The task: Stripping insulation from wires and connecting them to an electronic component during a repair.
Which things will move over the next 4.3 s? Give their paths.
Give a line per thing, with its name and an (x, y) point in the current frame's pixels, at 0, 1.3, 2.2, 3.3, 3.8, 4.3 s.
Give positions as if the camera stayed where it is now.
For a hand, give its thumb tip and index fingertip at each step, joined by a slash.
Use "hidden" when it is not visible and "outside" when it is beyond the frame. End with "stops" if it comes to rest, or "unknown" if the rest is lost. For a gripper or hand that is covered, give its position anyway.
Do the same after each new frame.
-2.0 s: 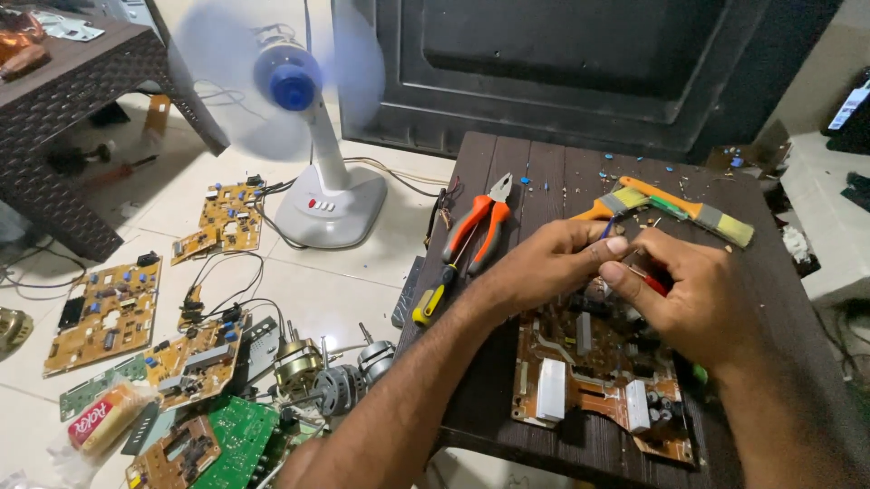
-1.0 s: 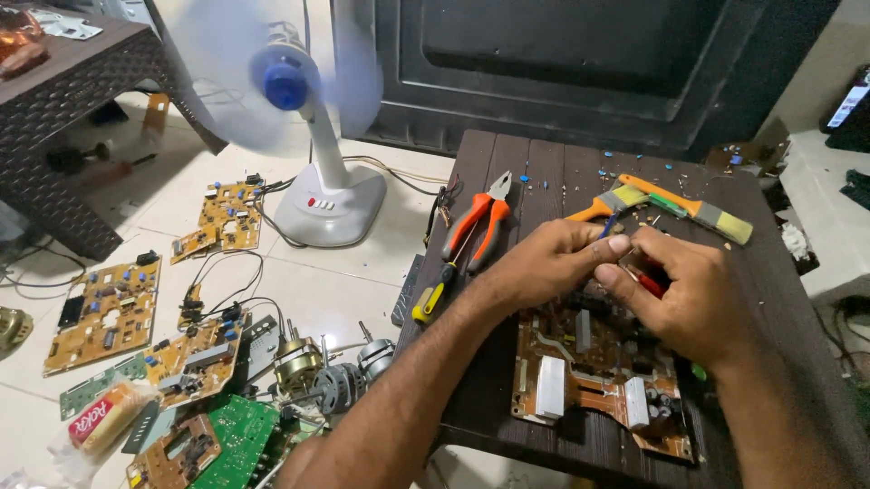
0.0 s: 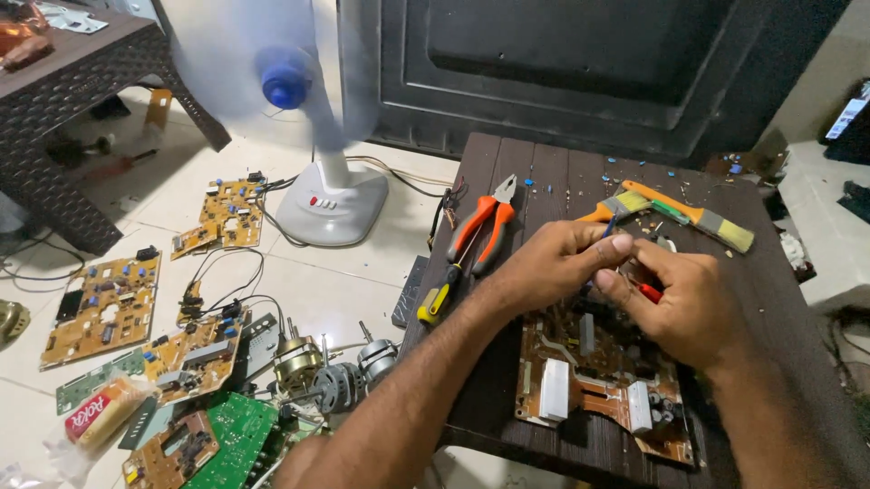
left hand: (622, 246)/(616, 274) (620, 238)/(604, 272) (618, 246)/(633, 256) (620, 256)/(615, 277) stops
right hand: (604, 280)/(613, 273) (605, 277)/(621, 280) (614, 273)/(624, 265) (601, 292)/(627, 308) (605, 283)/(620, 274) (605, 285)/(616, 286)

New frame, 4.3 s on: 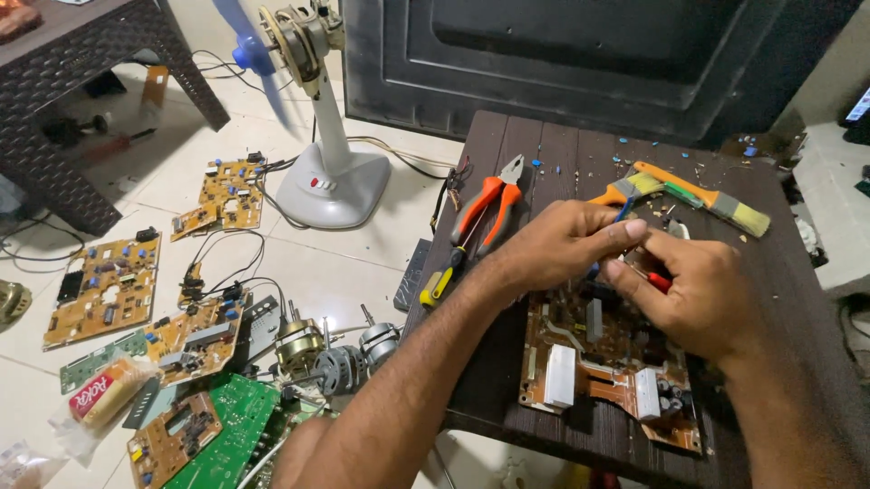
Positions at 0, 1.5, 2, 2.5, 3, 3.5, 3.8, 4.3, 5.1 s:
red utility knife: (661, 283) (725, 329) (765, 441) stops
short cable with blue and brown wires: (624, 216) (627, 220) (629, 237) (638, 240) (631, 226) (631, 234) (635, 227) stops
left hand: (636, 232)/(623, 263) (632, 234)/(620, 263) (639, 253)/(630, 274) (649, 261)/(630, 285) (643, 241)/(645, 262) (642, 249)/(630, 270) (644, 244)/(644, 262) stops
right hand: (616, 270)/(628, 271) (725, 280)/(743, 250) (645, 285)/(656, 292) (644, 290)/(634, 324) (697, 268)/(661, 281) (647, 278)/(641, 286) (669, 269)/(659, 298) (694, 273)/(662, 290) (662, 280)/(655, 256)

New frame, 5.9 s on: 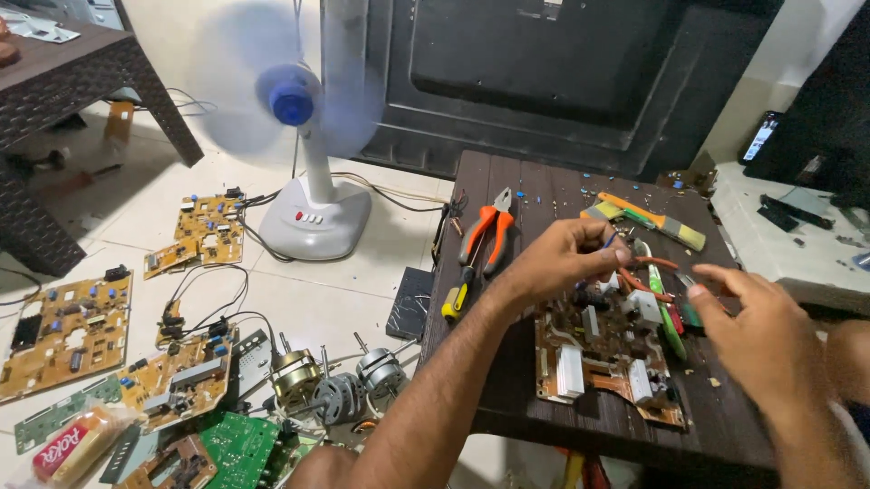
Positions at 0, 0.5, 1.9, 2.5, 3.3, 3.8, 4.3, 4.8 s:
red utility knife: (731, 317) (721, 306) (663, 335) (663, 344) (660, 349) (665, 352) (667, 303) (665, 290)
short cable with blue and brown wires: (612, 243) (615, 250) (621, 258) (621, 263) (620, 262) (619, 261) (615, 254) (612, 252)
left hand: (627, 257)/(619, 267) (627, 268)/(621, 268) (626, 276)/(625, 286) (625, 279)/(620, 286) (623, 278)/(620, 281) (623, 278)/(617, 283) (620, 268)/(603, 284) (613, 268)/(608, 287)
right hand: (704, 295)/(708, 271) (722, 320)/(733, 298) (665, 271)/(643, 289) (656, 275)/(633, 309) (652, 276)/(632, 321) (653, 274)/(634, 323) (627, 289)/(623, 290) (628, 282)/(630, 286)

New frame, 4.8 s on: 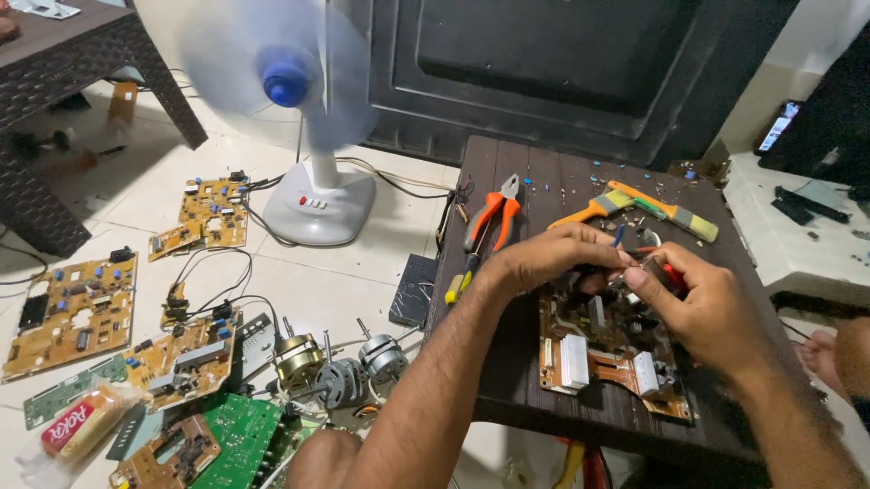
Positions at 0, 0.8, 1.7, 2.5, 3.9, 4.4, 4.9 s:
red utility knife: (676, 281) (678, 285) (672, 278) (658, 289) (648, 303) (647, 311) (652, 312)
right hand: (635, 273)/(637, 278) (633, 279)/(643, 276) (622, 284)/(635, 281) (620, 288)/(629, 289) (616, 290)/(631, 283) (609, 301)/(623, 271) (615, 302)/(632, 287)

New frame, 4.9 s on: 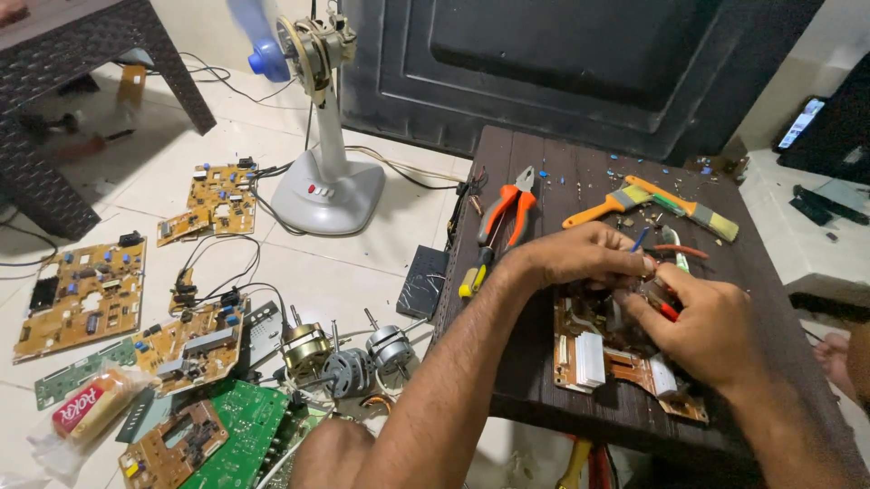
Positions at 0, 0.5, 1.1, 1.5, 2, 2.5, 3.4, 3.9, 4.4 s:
red utility knife: (667, 310) (675, 305) (668, 312) (666, 316) (712, 302) (745, 343) (754, 333) (764, 341) (776, 350)
left hand: (645, 267)/(622, 283) (646, 266)/(617, 283) (646, 271)/(625, 289) (647, 273)/(626, 292) (648, 264)/(621, 290) (647, 273)/(644, 285) (648, 269)/(645, 283) (645, 269)/(647, 281) (651, 267)/(638, 283)
right hand: (629, 298)/(647, 284) (639, 292)/(676, 300) (625, 303)/(659, 290) (620, 310)/(662, 326) (667, 291)/(715, 290) (717, 282)/(744, 281) (752, 339)/(782, 313) (693, 312)/(707, 286) (646, 290)/(635, 321)

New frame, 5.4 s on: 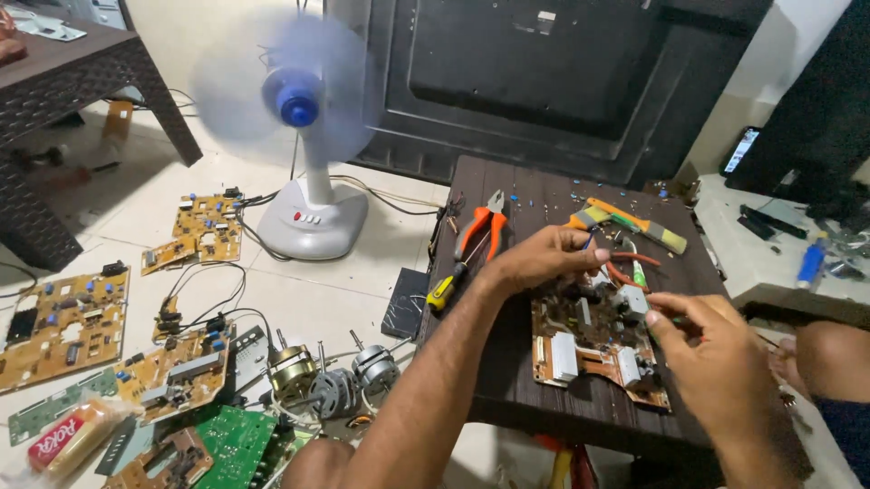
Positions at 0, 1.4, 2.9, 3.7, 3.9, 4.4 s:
short cable with blue and brown wires: (591, 244) (600, 291) (590, 294) (595, 305) stops
left hand: (604, 257)/(590, 272) (592, 307)/(590, 295) (581, 294)/(576, 295) (586, 322)/(581, 319) stops
right hand: (659, 321)/(657, 302) (613, 303)/(611, 295) (608, 295)/(598, 312) (612, 288)/(610, 307) (640, 285)/(635, 289) (609, 317)/(601, 307)

